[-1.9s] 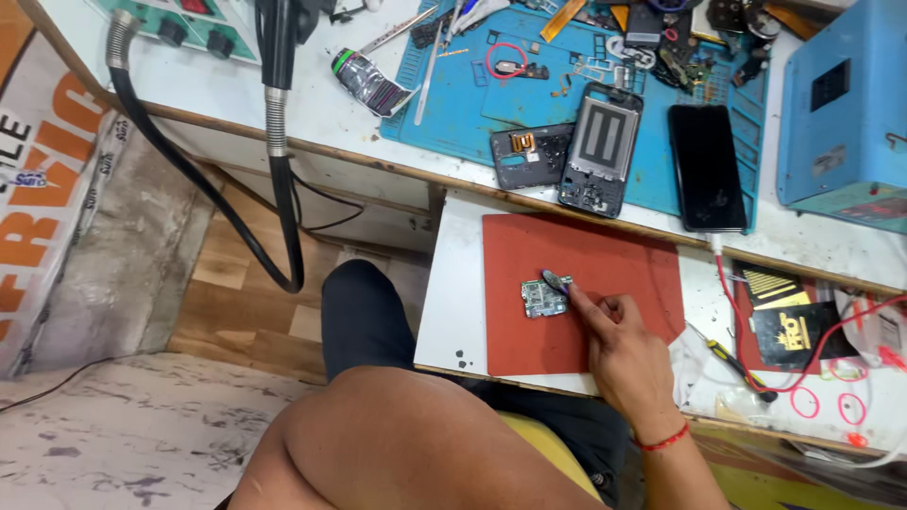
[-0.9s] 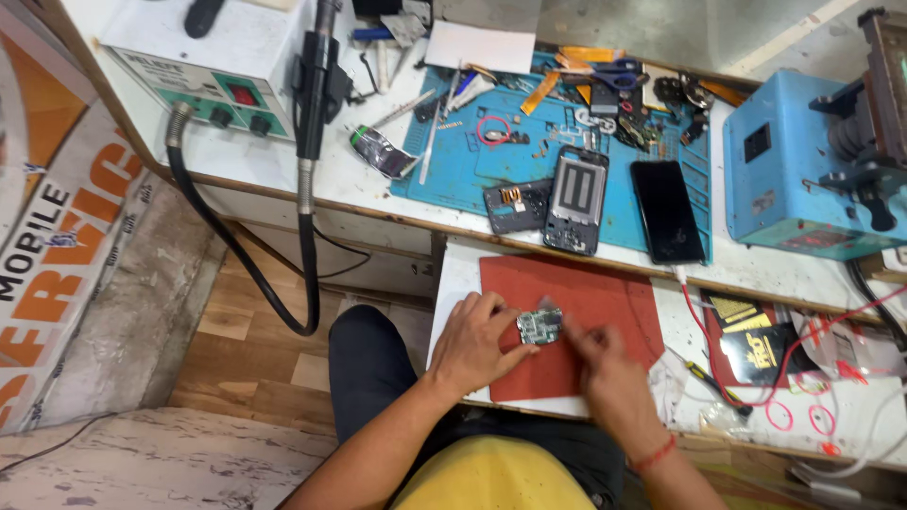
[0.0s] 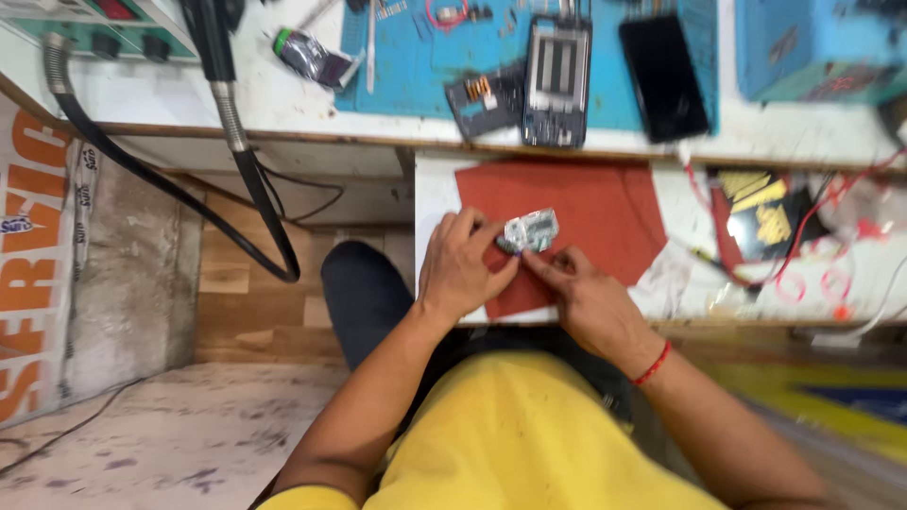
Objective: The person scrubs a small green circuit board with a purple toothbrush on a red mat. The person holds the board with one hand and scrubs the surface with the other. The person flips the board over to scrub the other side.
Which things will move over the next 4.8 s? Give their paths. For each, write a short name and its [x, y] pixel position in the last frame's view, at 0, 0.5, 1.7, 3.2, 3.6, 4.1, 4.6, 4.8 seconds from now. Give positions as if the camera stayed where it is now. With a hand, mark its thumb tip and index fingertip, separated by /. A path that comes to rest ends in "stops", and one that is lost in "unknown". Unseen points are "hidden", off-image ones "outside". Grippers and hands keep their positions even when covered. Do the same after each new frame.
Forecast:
purple toothbrush: [522, 252] [546, 246] [542, 239] [556, 241] [537, 248] [552, 241] [560, 224] [539, 246]
right hand: [572, 283]/[537, 243] [575, 285]/[551, 236] [575, 278]/[545, 234] [579, 291]/[549, 239] [574, 277]/[541, 234] [580, 274]/[548, 229] [586, 272]/[555, 227] [577, 274]/[546, 232]

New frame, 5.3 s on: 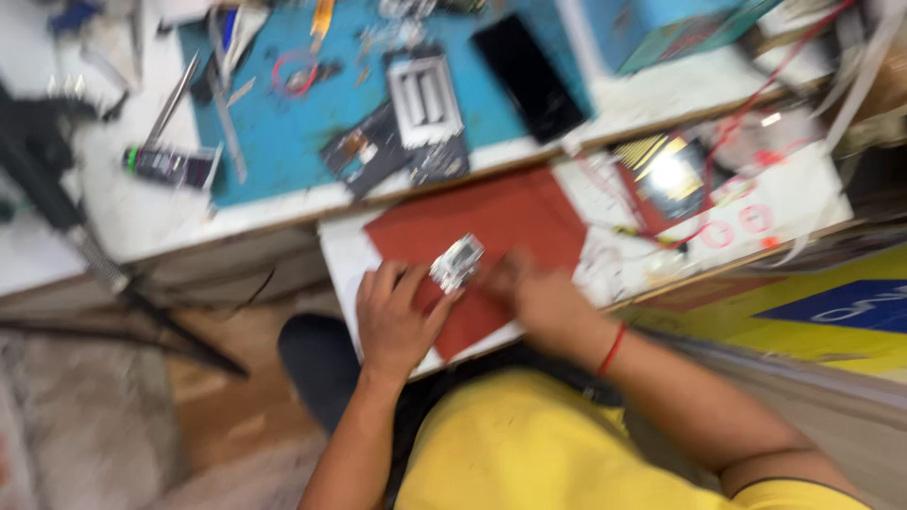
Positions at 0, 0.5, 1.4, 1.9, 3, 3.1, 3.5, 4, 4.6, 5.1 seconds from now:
small green circuit board: [456, 264] [454, 254] [451, 253] [453, 259] [442, 267] [442, 265] [440, 260] [441, 263] [438, 262] [433, 259]
left hand: [457, 293]/[430, 266] [455, 288]/[427, 259] [454, 288]/[424, 258] [453, 288]/[425, 262] [455, 295]/[418, 280] [452, 292]/[417, 276] [453, 291]/[415, 269] [451, 290]/[415, 270] [450, 288]/[415, 269] [444, 288]/[407, 262]
right hand: [510, 294]/[472, 267] [515, 283]/[470, 256] [523, 296]/[482, 259] [518, 280]/[467, 261] [520, 292]/[479, 254] [517, 295]/[475, 262] [505, 286]/[460, 260] [512, 274]/[468, 248] [511, 266]/[468, 240] [497, 272]/[455, 249]

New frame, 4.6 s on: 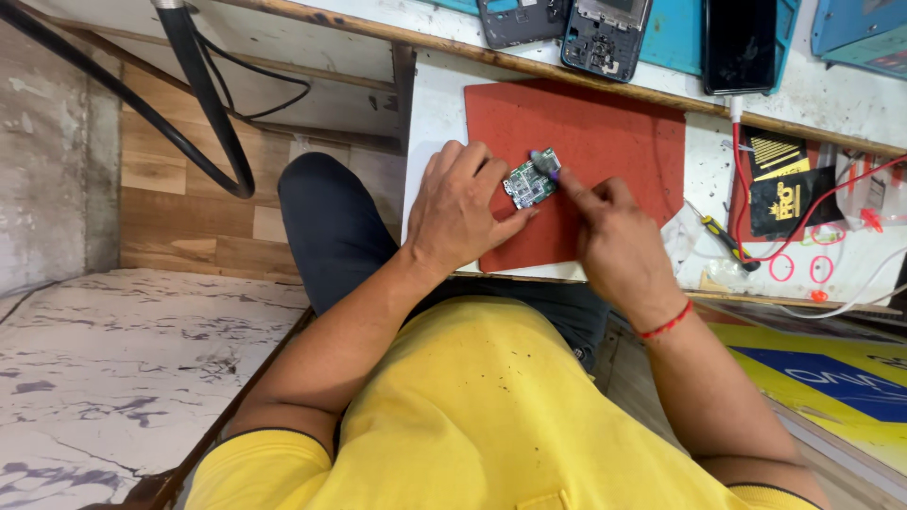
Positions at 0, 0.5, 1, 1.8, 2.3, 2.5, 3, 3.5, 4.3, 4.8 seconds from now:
purple toothbrush: [558, 173] [545, 178] [559, 173] [566, 169] [564, 158] [536, 169] [534, 204] [524, 193] [523, 192] [535, 187]
left hand: [526, 213]/[504, 176] [522, 210]/[501, 164] [515, 208]/[504, 164] [512, 214]/[494, 176] [513, 209]/[494, 170] [512, 207]/[500, 160] [514, 204]/[504, 139] [510, 215]/[502, 148] [517, 206]/[512, 157] [523, 205]/[508, 159]
right hand: [592, 219]/[562, 173] [573, 219]/[546, 176] [584, 228]/[556, 177] [583, 230]/[561, 180] [588, 217]/[563, 163] [567, 233]/[535, 181] [565, 253]/[535, 198] [557, 247]/[528, 191] [565, 234]/[535, 183] [578, 227]/[550, 174]

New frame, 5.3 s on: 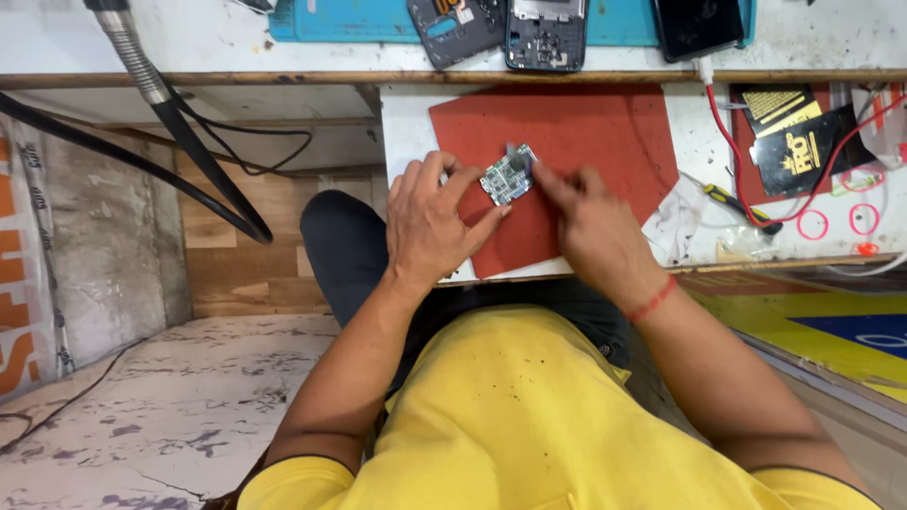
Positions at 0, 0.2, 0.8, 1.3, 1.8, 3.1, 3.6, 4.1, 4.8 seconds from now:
small green circuit board: [507, 176] [508, 173] [518, 182] [513, 215] [510, 195] [506, 174] stops
purple toothbrush: [531, 166] [519, 192] [607, 167] [621, 171] stops
left hand: [501, 209]/[478, 171] [501, 209]/[478, 165] [499, 205]/[494, 175] [490, 177]/[487, 167] [491, 193]/[496, 153] [493, 202]/[480, 133] [492, 200]/[481, 134] [491, 207]/[483, 141] [484, 203]/[476, 143]
right hand: [568, 213]/[533, 164] [561, 220]/[525, 173] [590, 189]/[597, 142] [521, 259]/[538, 185] [513, 229]/[521, 153] [530, 191]/[534, 148] [532, 193]/[535, 150] [533, 191]/[536, 147] [529, 196]/[533, 154]

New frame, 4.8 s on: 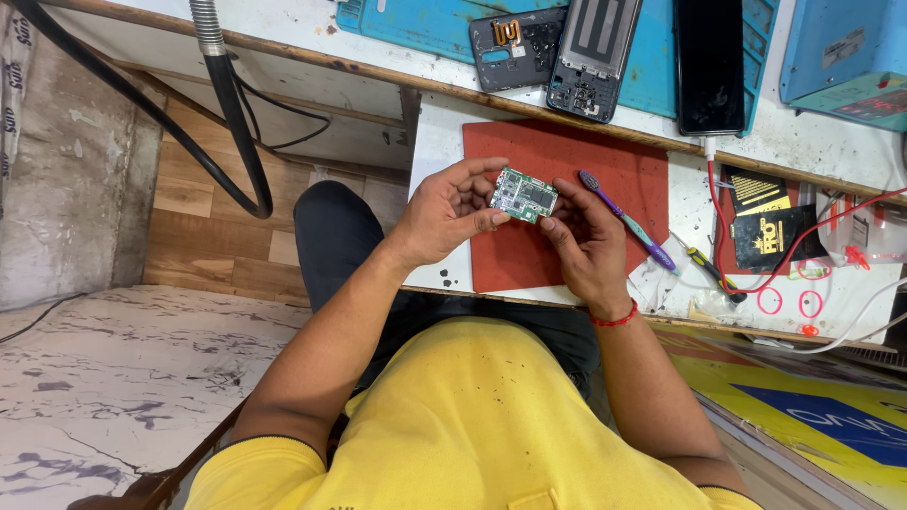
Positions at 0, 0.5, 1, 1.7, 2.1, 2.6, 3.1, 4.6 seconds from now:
small green circuit board: [523, 197] [522, 196] [522, 195] [526, 195] [525, 225] [519, 294] [530, 285] [547, 249]
left hand: [505, 218]/[508, 162] [506, 221]/[510, 164] [507, 223]/[511, 168] [504, 214]/[510, 161] [496, 227]/[506, 195] [485, 283]/[491, 259] [491, 274]/[497, 252] [503, 254]/[531, 200]
right hand: [543, 223]/[554, 185] [543, 218]/[553, 181] [544, 218]/[552, 180] [547, 221]/[558, 186] [552, 260]/[559, 238] [560, 339]/[559, 319] [577, 326]/[569, 305] [559, 289]/[559, 304]

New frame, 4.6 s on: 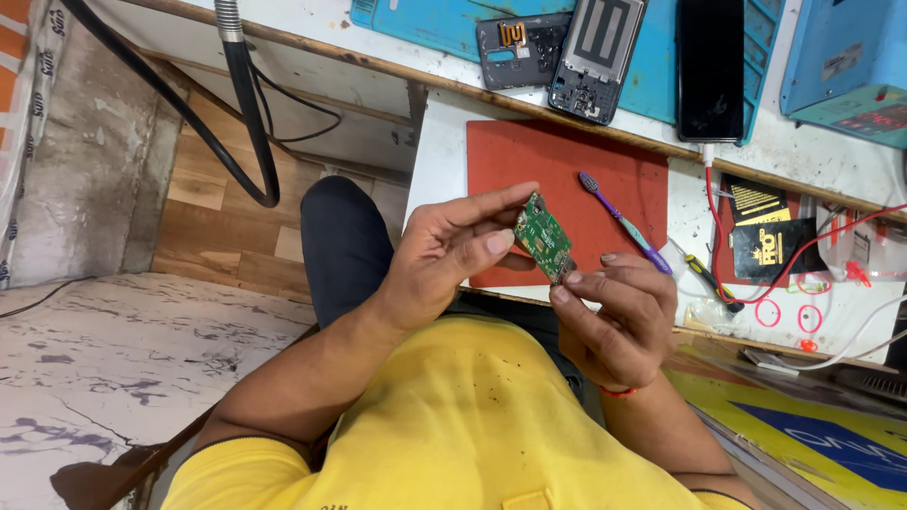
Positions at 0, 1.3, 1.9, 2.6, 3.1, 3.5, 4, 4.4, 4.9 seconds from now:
small green circuit board: [544, 238] [531, 202] [527, 198] [526, 194] [536, 190] [528, 193] [534, 192] [541, 191] [532, 207]
left hand: [500, 240]/[530, 190] [511, 210]/[511, 185] [508, 203]/[511, 174] [505, 192]/[502, 166] [514, 196]/[516, 172] [514, 181]/[509, 168] [510, 174]/[509, 172] [511, 195]/[503, 194] [510, 224]/[500, 181]
right hand: [554, 279]/[554, 292] [560, 218]/[556, 207] [540, 223]/[553, 194] [534, 230]/[569, 190] [536, 226]/[566, 188] [536, 230]/[544, 202] [549, 225]/[555, 203] [565, 216]/[577, 183] [555, 219]/[563, 187]

